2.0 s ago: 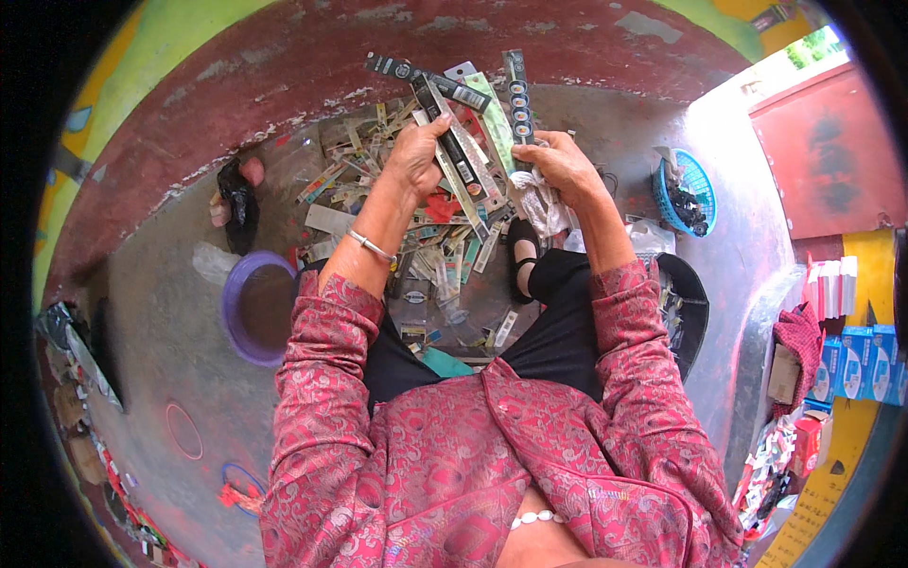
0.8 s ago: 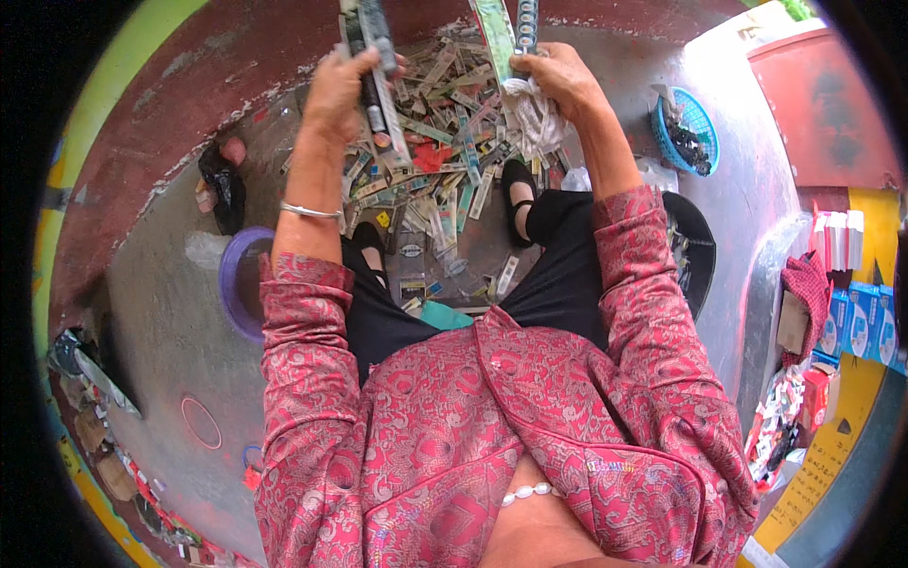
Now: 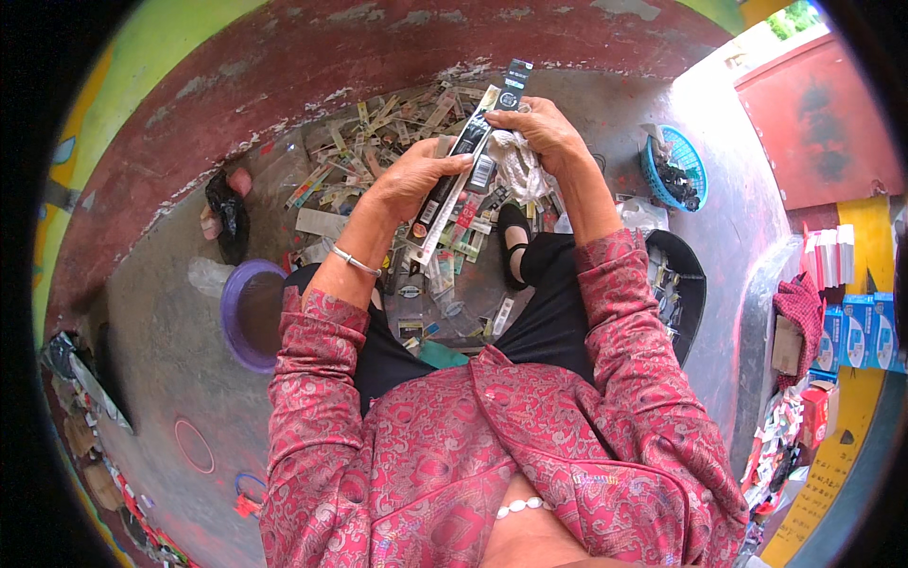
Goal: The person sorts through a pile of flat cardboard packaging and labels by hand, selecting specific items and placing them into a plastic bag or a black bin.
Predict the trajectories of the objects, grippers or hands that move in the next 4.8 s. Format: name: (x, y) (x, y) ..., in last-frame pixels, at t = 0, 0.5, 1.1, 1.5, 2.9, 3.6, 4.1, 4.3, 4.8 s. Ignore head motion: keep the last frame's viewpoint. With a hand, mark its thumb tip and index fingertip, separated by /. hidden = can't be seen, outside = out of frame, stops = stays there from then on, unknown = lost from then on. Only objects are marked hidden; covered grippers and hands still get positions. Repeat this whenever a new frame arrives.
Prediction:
crumpled white cloth: (519, 165) (526, 160) (517, 180) (499, 188) (519, 159) (520, 169) (524, 125) (473, 133) (503, 180)
bunch of long black packages: (457, 163) (462, 157) (442, 145) (455, 146) (464, 155) (437, 157) (439, 160) (440, 159) (434, 153)
long cream package with green fruit print: (457, 177) (475, 125) (457, 109) hidden (459, 166) (489, 151) (478, 154) (478, 151) (476, 142)
long white and pink package: (410, 191) (442, 203) hidden hidden hidden hidden (450, 175) stops
left hand: (472, 156)/(474, 159) (467, 176)/(474, 166) (446, 131)/(458, 148) (471, 158)/(474, 152) (465, 171)/(470, 168) (456, 166)/(475, 155) (470, 182)/(471, 166) (469, 192)/(467, 176) (466, 179)/(463, 168)
right hand: (490, 116)/(490, 117) (507, 112)/(505, 110) (487, 125)/(488, 124) (471, 128)/(471, 137) (502, 104)/(493, 117) (505, 120)/(490, 112) (546, 87)/(550, 83) (479, 117)/(475, 108) (480, 130)/(479, 134)

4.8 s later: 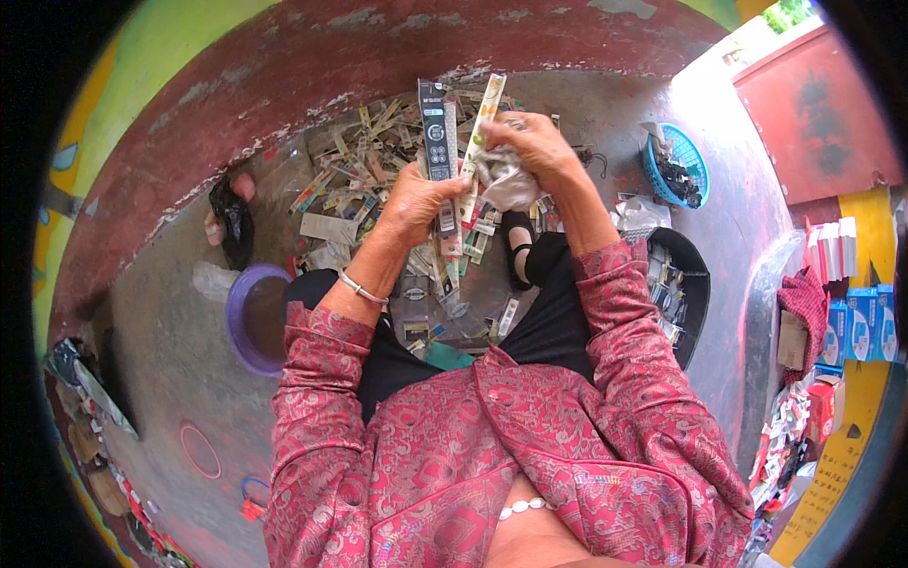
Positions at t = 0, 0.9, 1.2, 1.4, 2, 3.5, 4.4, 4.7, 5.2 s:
crumpled white cloth: (506, 179) (510, 207) (487, 134) (439, 181) (494, 208) (488, 210) (504, 135) (523, 128) (517, 157)
bunch of long black packages: (438, 153) (421, 155) (417, 148) (393, 153) (400, 132) (396, 131) (440, 128) (427, 130) (423, 128)
long cream package with green fruit print: (480, 142) (467, 194) (462, 191) (418, 151) (446, 175) (439, 165) (460, 190) (458, 176) (459, 173)
left hand: (470, 179)/(467, 167) (452, 148)/(450, 157) (447, 150)/(445, 157) (418, 138)/(418, 143) (431, 132)/(427, 141) (425, 126)/(427, 138) (470, 182)/(468, 172) (467, 172)/(466, 165) (467, 166)/(464, 158)
right hand: (483, 129)/(482, 134) (458, 163)/(461, 173) (487, 97)/(491, 105) (439, 160)/(448, 152) (448, 171)/(452, 174) (449, 169)/(451, 175) (504, 87)/(514, 89) (537, 77)/(537, 83) (518, 90)/(509, 105)

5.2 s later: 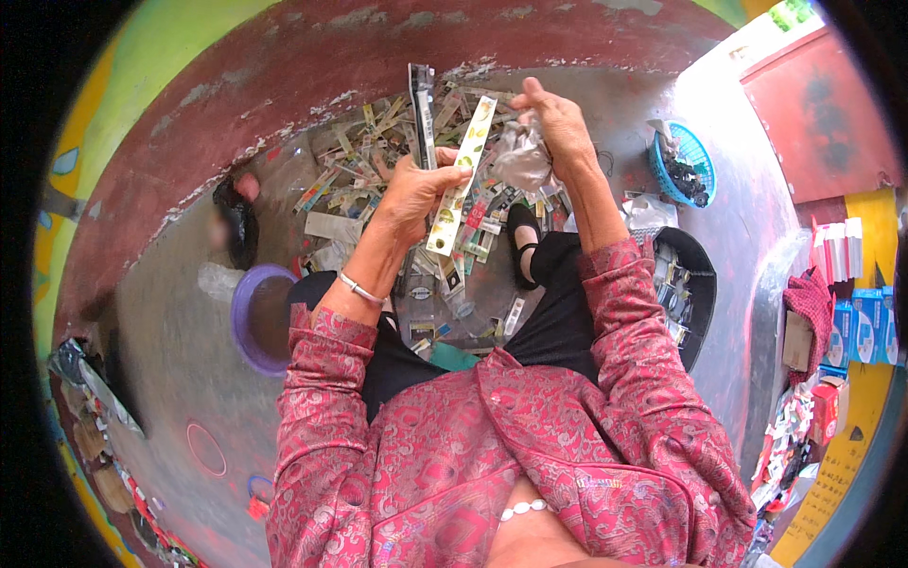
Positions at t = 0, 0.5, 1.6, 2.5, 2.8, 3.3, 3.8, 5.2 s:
crumpled white cloth: (521, 159) (519, 141) (478, 144) (495, 177) (504, 180) (482, 144) (499, 191) (451, 156)
bunch of long black packages: (424, 131) (411, 169) (439, 134) (422, 134) (438, 140) (426, 135) (369, 134) (384, 126)
long cream package with green fruit print: (461, 176) (471, 105) (463, 200) (463, 165) (465, 178) (457, 167) (410, 149) (417, 145)
left hand: (469, 169)/(466, 161) (434, 150)/(452, 142) (473, 178)/(476, 157) (467, 167)/(462, 162) (468, 163)/(464, 169) (454, 149)/(455, 155) (398, 117)/(408, 127) (419, 131)/(417, 139)
right hand: (521, 90)/(512, 106) (527, 95)/(523, 91) (483, 117)/(482, 103) (470, 134)/(475, 139) (469, 139)/(479, 144) (482, 103)/(487, 104) (488, 149)/(491, 148) (449, 150)/(457, 145)

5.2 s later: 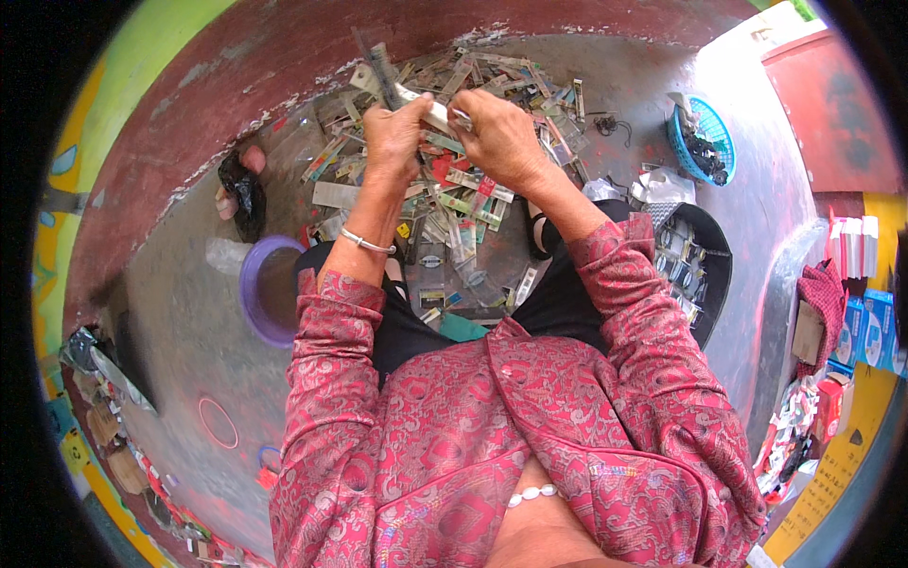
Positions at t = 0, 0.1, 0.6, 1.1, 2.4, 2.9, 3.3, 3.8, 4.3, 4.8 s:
crumpled white cloth: (460, 122) (490, 148) (519, 180) (519, 177) hidden (528, 179) (467, 103) (460, 145) (475, 143) (503, 152)
bunch of long black packages: (389, 92) (368, 94) (384, 82) (380, 81) (395, 84) (367, 86) (420, 106) (367, 108) (374, 80) (355, 81)
long cream package with green fruit print: (424, 111) (413, 108) (446, 115) (441, 119) (439, 93) (426, 102) (458, 179) (410, 112) (424, 88) (420, 90)
left hand: (426, 96)/(424, 105) (411, 90)/(410, 98) (414, 72)/(428, 82) (418, 85)/(418, 93) (439, 90)/(429, 92) (421, 97)/(411, 96) (454, 131)/(448, 128) (403, 100)/(399, 95) (417, 87)/(411, 86) (398, 75)/(398, 78)
right hand: (458, 116)/(466, 111) (480, 120)/(487, 118) (467, 146)/(476, 148) (477, 140)/(483, 140) (483, 139)/(482, 108) (462, 155)/(450, 111) (483, 73)/(488, 67) (452, 87)/(465, 96) (451, 116)/(464, 118) (457, 127)/(461, 129)

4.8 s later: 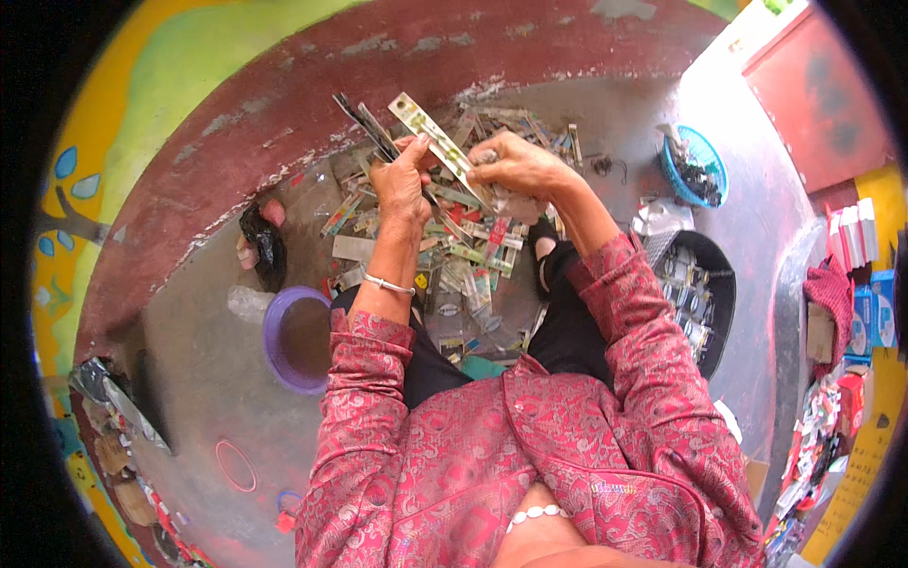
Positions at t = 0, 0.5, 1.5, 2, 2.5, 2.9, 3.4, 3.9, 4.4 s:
crumpled white cloth: (514, 202) (532, 199) hidden hidden hidden hidden hidden (537, 208) (495, 196)
bunch of long black packages: (380, 139) (395, 127) (415, 188) (418, 186) (423, 186) (423, 186) (432, 189) (434, 161) (411, 160)
long cream package with green fruit print: (438, 148) (451, 143) (611, 263) (615, 265) hidden hidden hidden hidden hidden
left hand: (419, 133)/(418, 136) (443, 134)/(433, 138) (433, 160)/(433, 161) (434, 164)/(437, 166) (441, 167)/(442, 168) (442, 169)/(444, 170) (443, 148)/(454, 153) (420, 120)/(445, 114) (406, 128)/(424, 113)
right hand: (473, 180)/(476, 182) (493, 176)/(495, 172) (624, 272)/(622, 268) (623, 278)/(623, 276) (614, 265)/(614, 268) (617, 254)/(617, 257) (628, 286)/(626, 283) (495, 166)/(508, 173) (463, 161)/(469, 178)

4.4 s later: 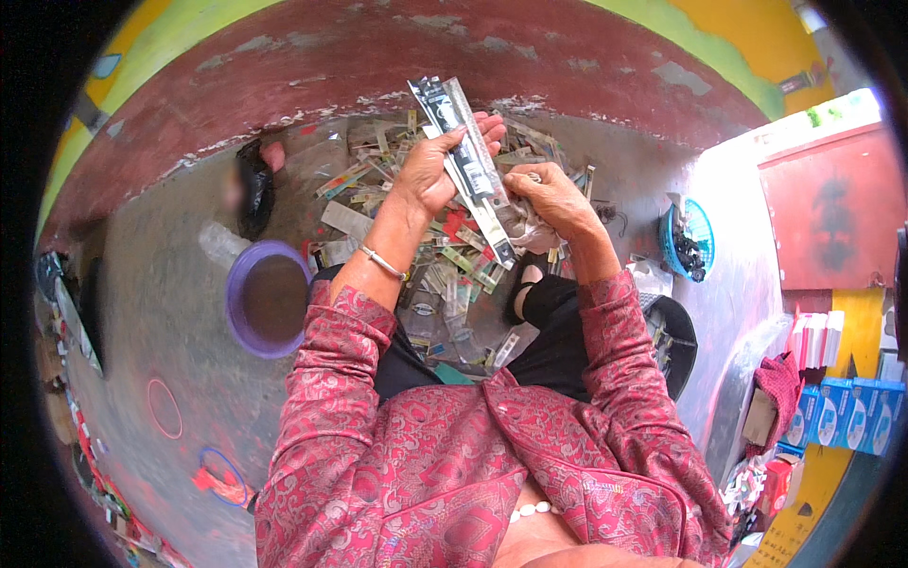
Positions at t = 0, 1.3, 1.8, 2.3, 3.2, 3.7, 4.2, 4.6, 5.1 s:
crumpled white cloth: (528, 223) (531, 252) (562, 148) (579, 150) (510, 235) (568, 211) (561, 197) (523, 192) (509, 180)
bunch of long black packages: (457, 159) (449, 132) (507, 153) (468, 151) (418, 144) (440, 136) (509, 172) (501, 165) (487, 154)
long white and pink package: (477, 142) (481, 176) (507, 220) (486, 205) (475, 143) (538, 188) (516, 206) (491, 226) (505, 196)
left hand: (466, 126)/(485, 116) (483, 141)/(474, 142) (516, 198)/(508, 191) (500, 176)/(493, 177) (444, 127)/(450, 138) (475, 145)/(474, 154) (518, 216)/(512, 205) (515, 206)/(515, 190) (504, 180)/(505, 180)
right hand: (510, 179)/(507, 196) (520, 197)/(519, 208) (584, 129)/(587, 128) (583, 132)/(585, 130) (519, 184)/(511, 188) (567, 164)/(558, 167) (570, 151)/(568, 155) (542, 163)/(544, 160) (529, 159)/(533, 155)

